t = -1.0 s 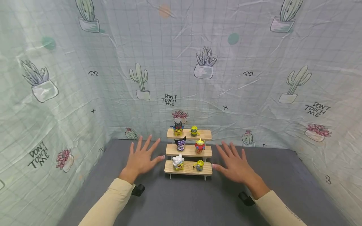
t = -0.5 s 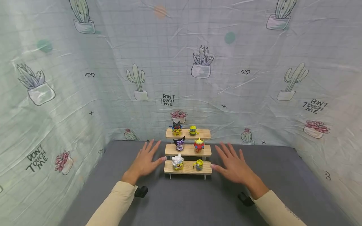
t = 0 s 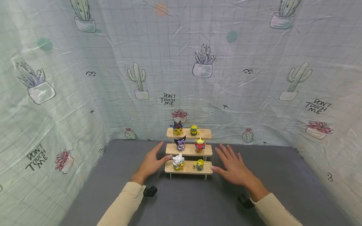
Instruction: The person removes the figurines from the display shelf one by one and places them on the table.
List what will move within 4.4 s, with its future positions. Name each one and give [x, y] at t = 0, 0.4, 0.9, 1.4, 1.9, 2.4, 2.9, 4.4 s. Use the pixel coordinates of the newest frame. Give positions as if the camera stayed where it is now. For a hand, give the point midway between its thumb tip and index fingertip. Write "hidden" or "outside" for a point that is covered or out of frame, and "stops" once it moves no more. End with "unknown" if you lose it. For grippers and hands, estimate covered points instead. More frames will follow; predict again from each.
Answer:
right hand: [213, 157] [212, 158] [212, 157] [213, 154] [213, 146] [212, 140] [209, 137] [195, 129]

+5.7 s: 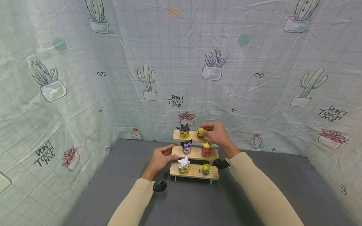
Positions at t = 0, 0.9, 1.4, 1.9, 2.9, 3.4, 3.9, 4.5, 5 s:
small yellow-green figurine: [201, 132] [206, 132] [211, 133] [216, 133] [225, 136] [229, 137] [233, 139] [237, 140] [241, 141]
right hand: [199, 130] [204, 129] [210, 130] [215, 130] [224, 132] [228, 134] [232, 136] [236, 137] [240, 138]

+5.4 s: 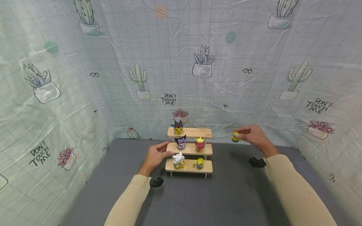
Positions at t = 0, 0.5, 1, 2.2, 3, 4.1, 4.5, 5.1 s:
small yellow-green figurine: [236, 137] [240, 139] [245, 141] [251, 147] [252, 152] [253, 155] stops
right hand: [234, 134] [239, 135] [243, 138] [251, 144] [252, 150] [253, 153] stops

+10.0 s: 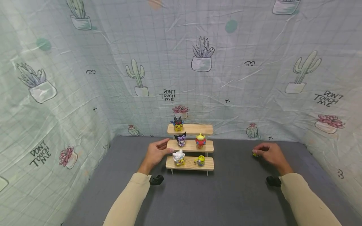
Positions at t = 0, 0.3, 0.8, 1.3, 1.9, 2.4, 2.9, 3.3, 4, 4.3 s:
right hand: [252, 151] [252, 152] [254, 152] [255, 153] [255, 154] [256, 155] [257, 147] [249, 140] [229, 131] [223, 128]

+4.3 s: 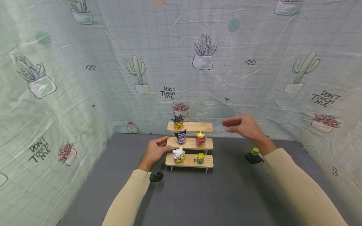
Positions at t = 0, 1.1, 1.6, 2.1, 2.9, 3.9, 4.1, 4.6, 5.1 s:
yellow figurine with dark pointed-ear hood: [179, 122] [179, 122] [179, 122] [179, 122] [179, 123] [189, 118] [191, 118] [197, 119] [204, 119]
right hand: [223, 126] [196, 119] [187, 119] [179, 118] [175, 120] [185, 116] [188, 116] [194, 117] [200, 117]

